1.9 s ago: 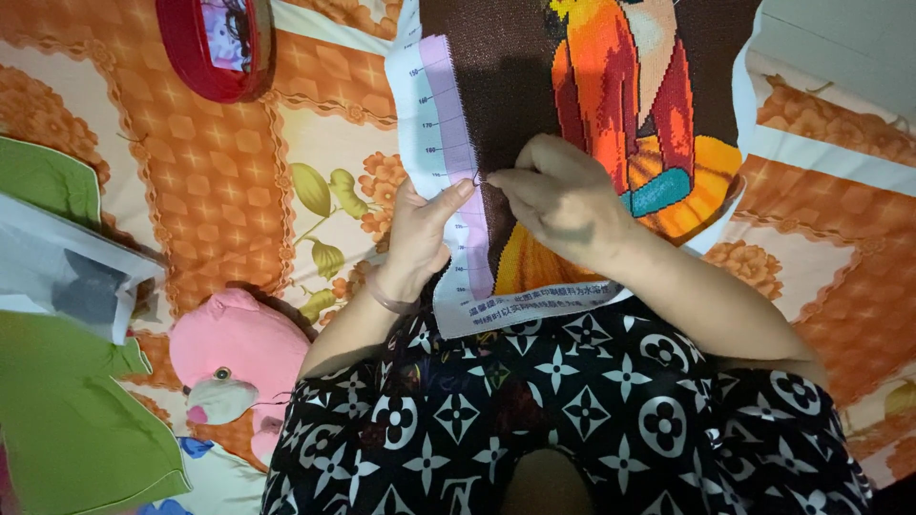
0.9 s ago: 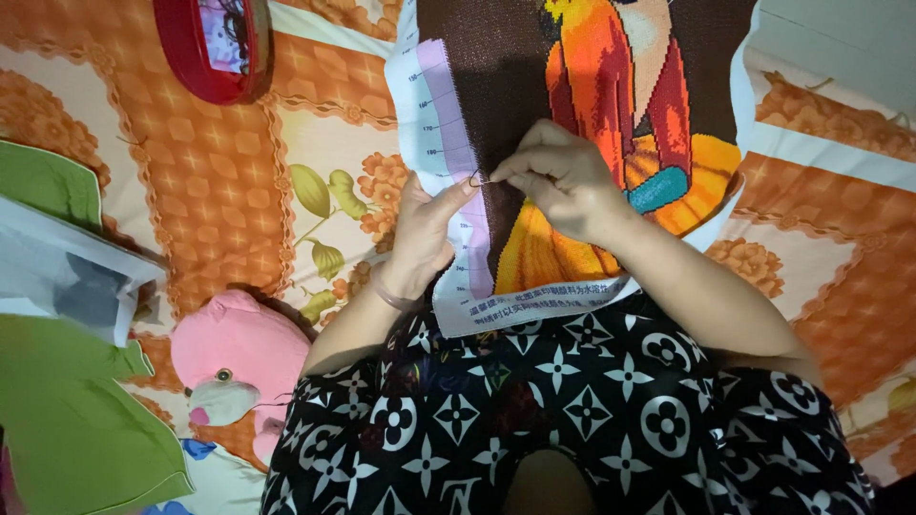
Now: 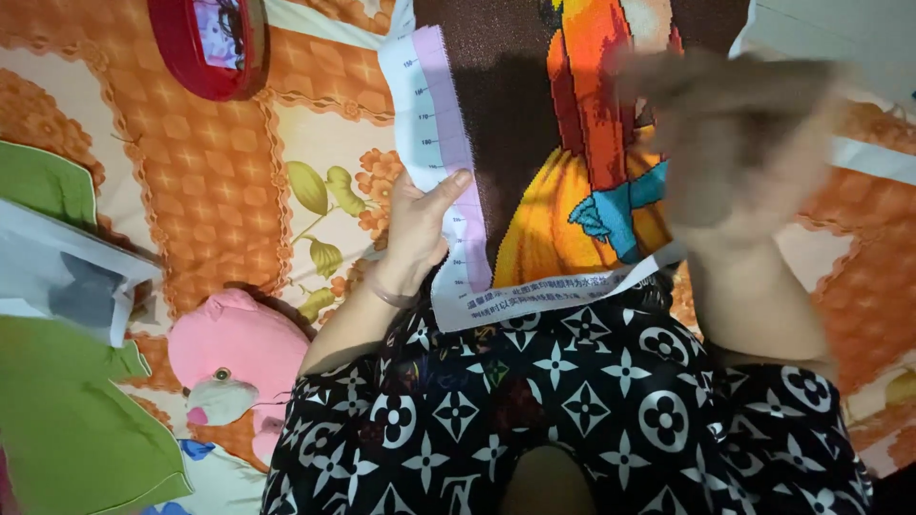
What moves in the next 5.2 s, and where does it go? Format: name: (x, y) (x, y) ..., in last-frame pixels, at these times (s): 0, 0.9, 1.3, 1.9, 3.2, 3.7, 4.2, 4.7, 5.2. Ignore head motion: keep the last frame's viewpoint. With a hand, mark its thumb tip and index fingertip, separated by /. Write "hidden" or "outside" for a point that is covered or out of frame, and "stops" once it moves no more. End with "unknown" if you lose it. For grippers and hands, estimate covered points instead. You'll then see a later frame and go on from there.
cross-stitch canvas of a woman with sunflowers: (575, 117) (570, 125) (571, 122) (569, 122) (586, 151) (579, 144) (582, 130) stops
sewing needle with brown thread: hidden (480, 185) (480, 181) (480, 184) (491, 205) (476, 203) (477, 167) (491, 184) (502, 197)
left hand: (468, 178)/(458, 164) (466, 185)/(451, 173) (467, 182)/(452, 171) (469, 181)/(449, 166) (468, 199)/(455, 187) (463, 198)/(458, 184) (474, 192)/(462, 172) (464, 190)/(457, 171) (469, 189)/(453, 172)
right hand: (700, 108)/(677, 104) (506, 189)/(494, 187) (496, 173)/(492, 174) (507, 169)/(495, 176) (564, 324)/(584, 310) (484, 207)/(476, 192) (509, 160)/(493, 165) (802, 208)/(772, 247) (520, 193)/(516, 195)

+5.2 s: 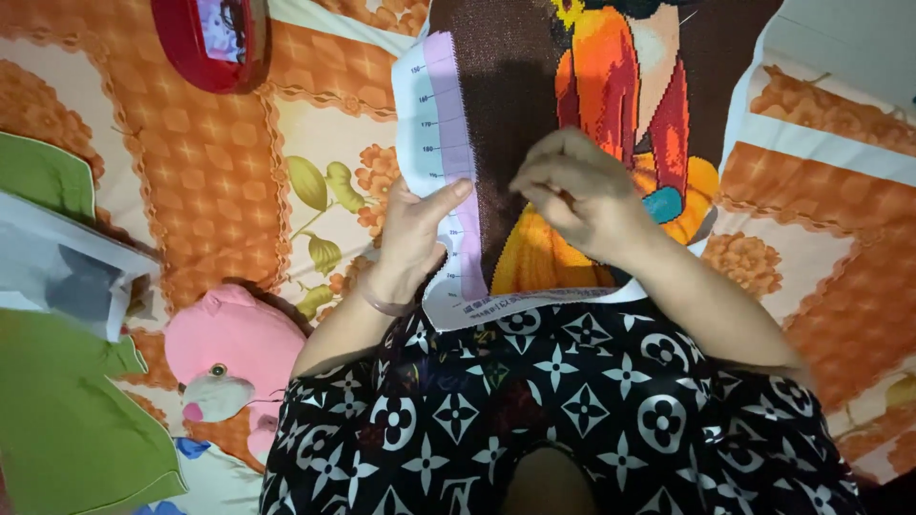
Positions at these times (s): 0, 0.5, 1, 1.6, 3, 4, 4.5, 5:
sewing needle with brown thread: (504, 192) (483, 194) (472, 199) (479, 192) hidden (478, 184) stops
left hand: (470, 183)/(454, 166) (470, 194)/(452, 180) (464, 198)/(447, 189) (460, 196)/(448, 184) (465, 189)/(455, 158) (475, 181)/(452, 170) (471, 179)/(445, 175) (469, 187)/(448, 180)
right hand: (523, 187)/(518, 190) (510, 195)/(498, 191) (501, 201)/(485, 195) (504, 180)/(494, 183) (598, 180)/(571, 177) (500, 179)/(492, 183) stops

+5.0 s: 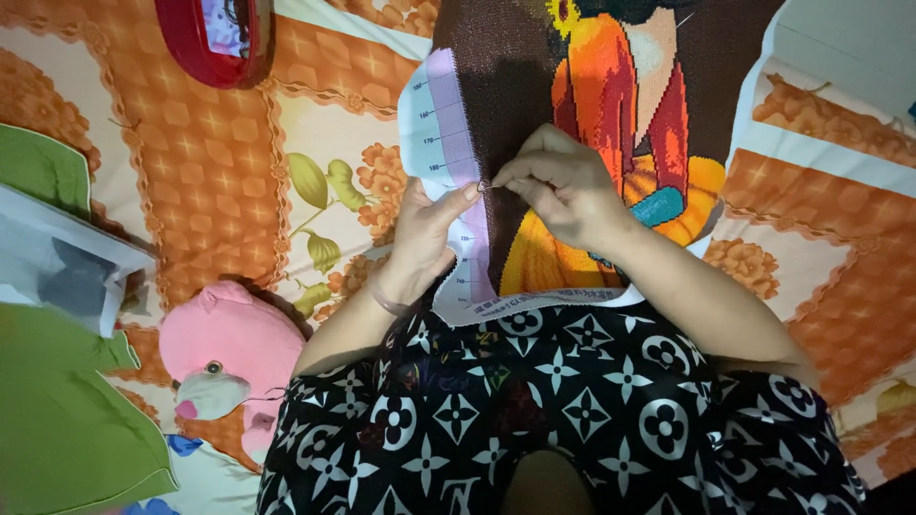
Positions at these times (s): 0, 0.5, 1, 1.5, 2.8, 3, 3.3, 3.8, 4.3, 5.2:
left hand: (476, 187)/(456, 179) (490, 183)/(473, 177) (479, 178)/(448, 178) (479, 178)/(456, 173) (460, 187)/(438, 187) (466, 177)/(442, 174) (466, 175)/(445, 167) (460, 179)/(443, 171) (457, 192)/(442, 188) (458, 187)/(444, 182)
right hand: (513, 174)/(501, 180) (486, 183)/(482, 179) (669, 379)/(668, 390) (513, 179)/(504, 183) (505, 172)/(495, 175) (507, 172)/(493, 174) (507, 176)/(490, 173) (496, 169)/(488, 166) (505, 165)/(491, 169) (542, 135)/(506, 161)

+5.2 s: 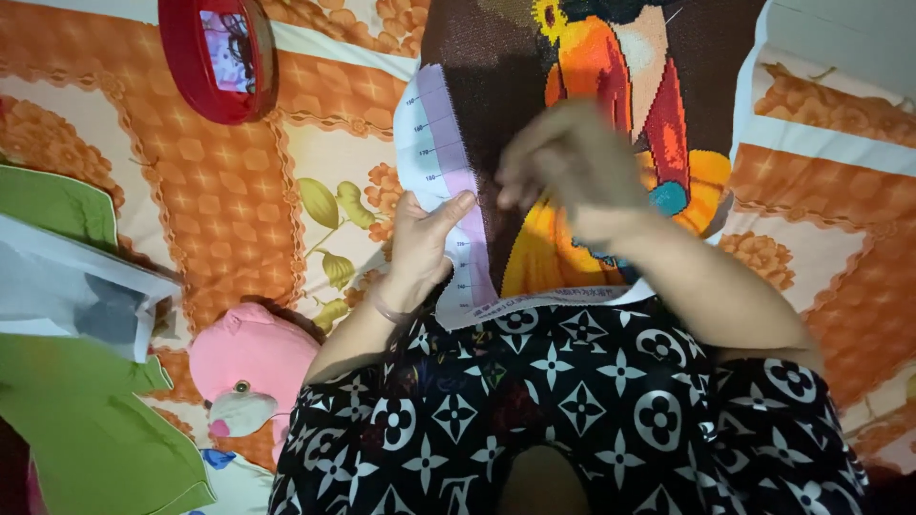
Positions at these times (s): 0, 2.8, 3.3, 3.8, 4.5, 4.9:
cross-stitch canvas of a woman with sunflowers: (585, 132) (602, 56) (604, 60) (593, 75) (591, 150) (589, 148)
right hand: (540, 152)/(507, 179) (521, 144)/(512, 142) (518, 145)/(509, 144) (502, 172)/(493, 167) (495, 244)/(492, 241) (613, 192)/(599, 210)

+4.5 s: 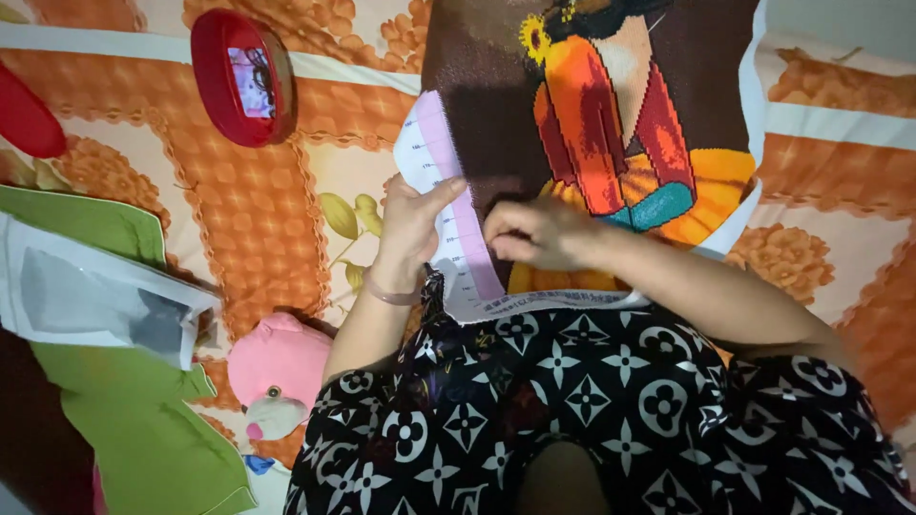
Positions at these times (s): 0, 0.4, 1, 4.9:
cross-stitch canvas of a woman with sunflowers: (587, 146) (587, 144) (581, 136) (598, 38)
left hand: (467, 179)/(451, 152) (471, 197)/(458, 171) (469, 201)/(459, 172) unknown
right hand: (495, 245)/(493, 242) (601, 184)/(589, 203) (611, 273)/(598, 278) (631, 9)/(617, 20)

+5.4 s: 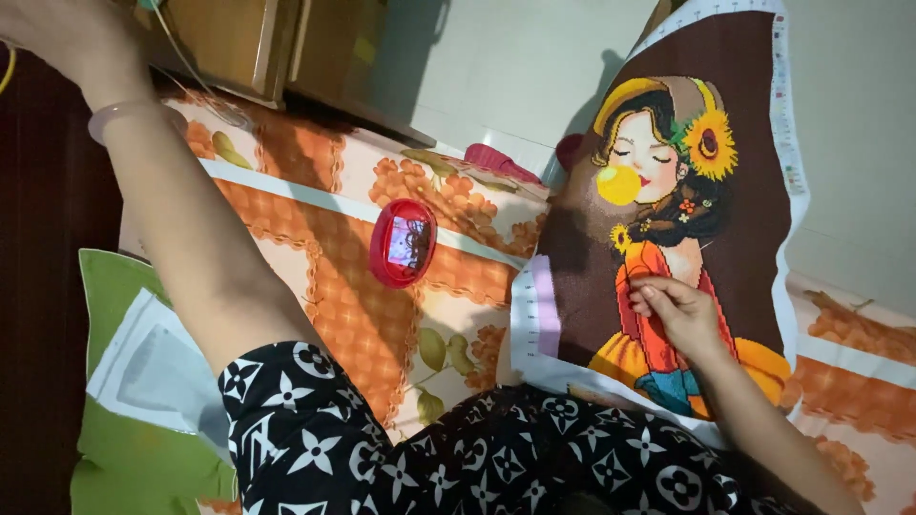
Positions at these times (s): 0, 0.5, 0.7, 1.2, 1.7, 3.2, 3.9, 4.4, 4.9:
right hand: (645, 292)/(634, 281) (645, 296)/(634, 287) (640, 293)/(629, 282) (632, 297)/(620, 287) (561, 377)/(550, 375) (563, 338)/(550, 334) (562, 340)/(548, 337) (575, 345)/(561, 340) (568, 342)/(554, 339)

